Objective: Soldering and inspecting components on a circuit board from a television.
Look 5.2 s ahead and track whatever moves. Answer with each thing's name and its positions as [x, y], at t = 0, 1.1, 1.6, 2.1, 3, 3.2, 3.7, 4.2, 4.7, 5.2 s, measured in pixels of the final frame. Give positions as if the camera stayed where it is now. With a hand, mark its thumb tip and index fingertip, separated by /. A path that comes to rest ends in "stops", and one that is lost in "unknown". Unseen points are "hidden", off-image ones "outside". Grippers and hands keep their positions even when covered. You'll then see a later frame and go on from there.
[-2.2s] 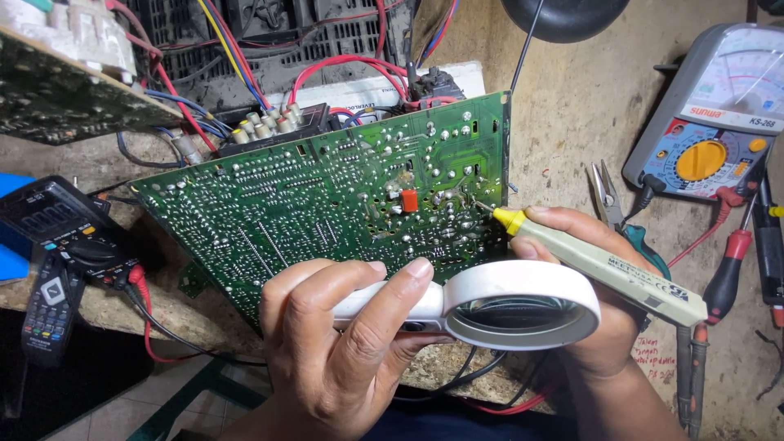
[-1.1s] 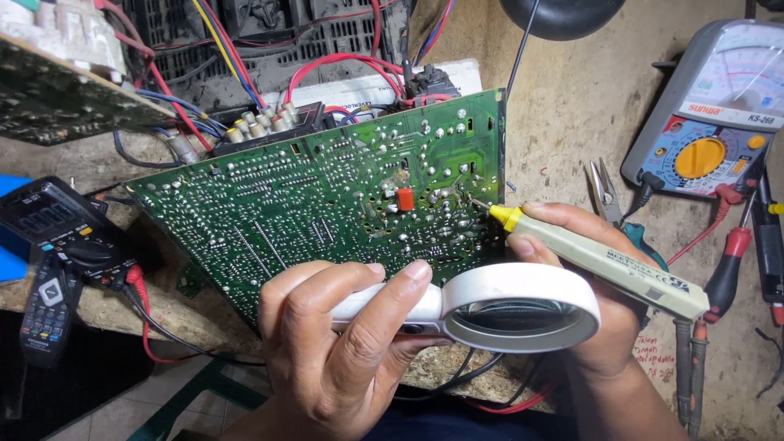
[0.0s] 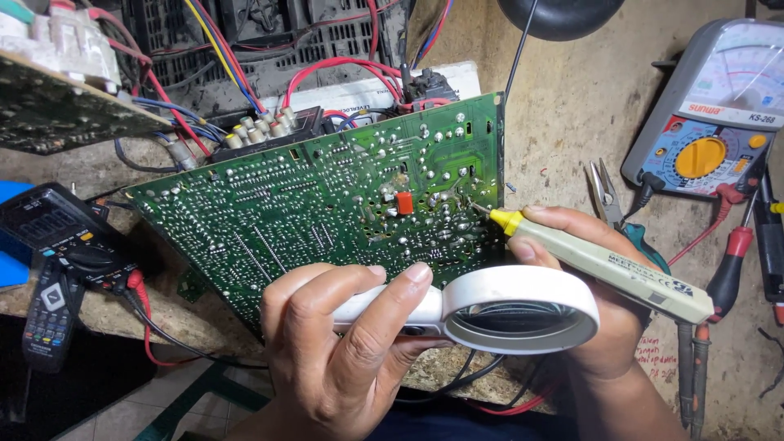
beige tester pen with yellow tip: [599, 265] [587, 280] [586, 281] [589, 281] [594, 264] [595, 261] [599, 259] [602, 251] stops
left hand: [443, 336]/[415, 274] [438, 329]/[408, 270] [443, 331]/[413, 273] [451, 334]/[420, 275] [445, 329]/[409, 271] [441, 331]/[410, 271] [440, 328]/[403, 269] stops
right hand: [522, 246]/[538, 218] [509, 254]/[530, 226] [507, 253]/[528, 225] [510, 250]/[531, 222] [517, 235]/[532, 213] stops

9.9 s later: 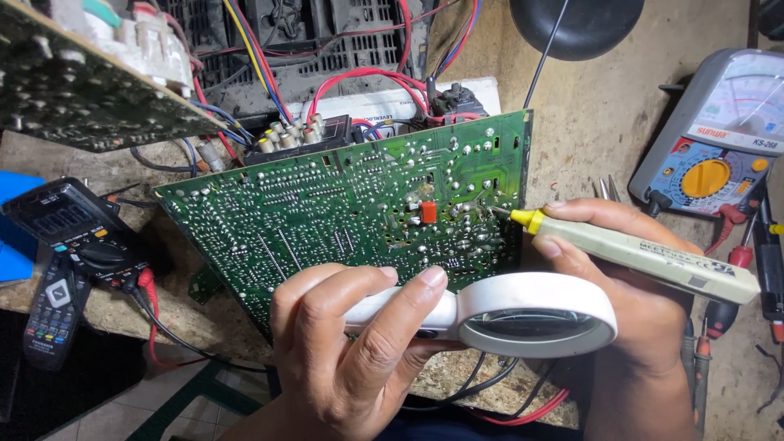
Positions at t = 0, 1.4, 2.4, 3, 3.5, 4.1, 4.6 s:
beige tester pen with yellow tip: [630, 255] [693, 241] [633, 250] [629, 248] [632, 245] [632, 247] [625, 249]
right hand: [542, 238]/[558, 214] [612, 237]/[653, 180] [561, 241]/[577, 217] [551, 233]/[573, 212] [552, 229]/[569, 212] [550, 233]/[570, 214] [544, 235]/[563, 214]

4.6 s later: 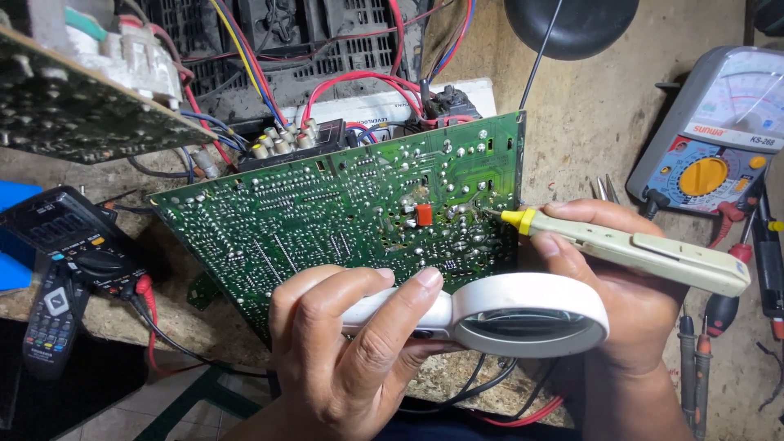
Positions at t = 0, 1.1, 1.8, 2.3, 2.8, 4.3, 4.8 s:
white magnifying glass: [480, 315] [482, 320] [482, 321] [484, 323] [487, 318] [617, 390] outside
beige tester pen with yellow tip: [622, 249] [625, 249] [618, 262] [615, 265] [615, 267] [783, 343] [783, 343]
paintbrush with red-tipped handle: hidden hidden hidden hidden hidden outside [620, 207]
left hand: [459, 334]/[428, 278] [462, 336]/[425, 281] [463, 337]/[427, 282] [466, 334]/[429, 284] [467, 338]/[433, 280] [604, 433]/[592, 381] outside
right hand: [541, 236]/[559, 215] [548, 233]/[567, 213] [544, 243]/[562, 226] [545, 245]/[555, 229] [544, 244]/[559, 229] outside [761, 359]/[714, 322]

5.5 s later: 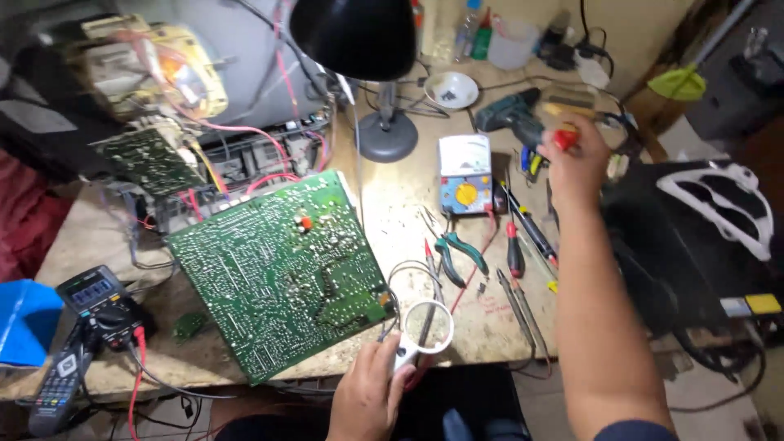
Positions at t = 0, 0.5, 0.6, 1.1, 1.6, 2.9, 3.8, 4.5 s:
white magnifying glass: [420, 336] [446, 312] [458, 298] [489, 260] stops
paintbrush with red-tipped handle: [567, 120] [533, 161] stops
soldering iron: [622, 251] [622, 251] [622, 251] [622, 251] hidden [417, 173] [406, 193] [398, 195]
left hand: [409, 367]/[395, 334] [434, 350]/[424, 316] [448, 339]/[435, 301] [441, 378]/[437, 360] [322, 407]/[345, 402] [283, 254]/[296, 240] [300, 227]/[299, 203] [305, 222]/[307, 221]
right hand: [545, 138]/[555, 118] [579, 250]/[585, 245] [596, 275]/[619, 272] [669, 289]/[655, 287] [590, 260]/[571, 244] [423, 176]/[422, 174] [408, 201]/[409, 199] [402, 201]/[403, 199]

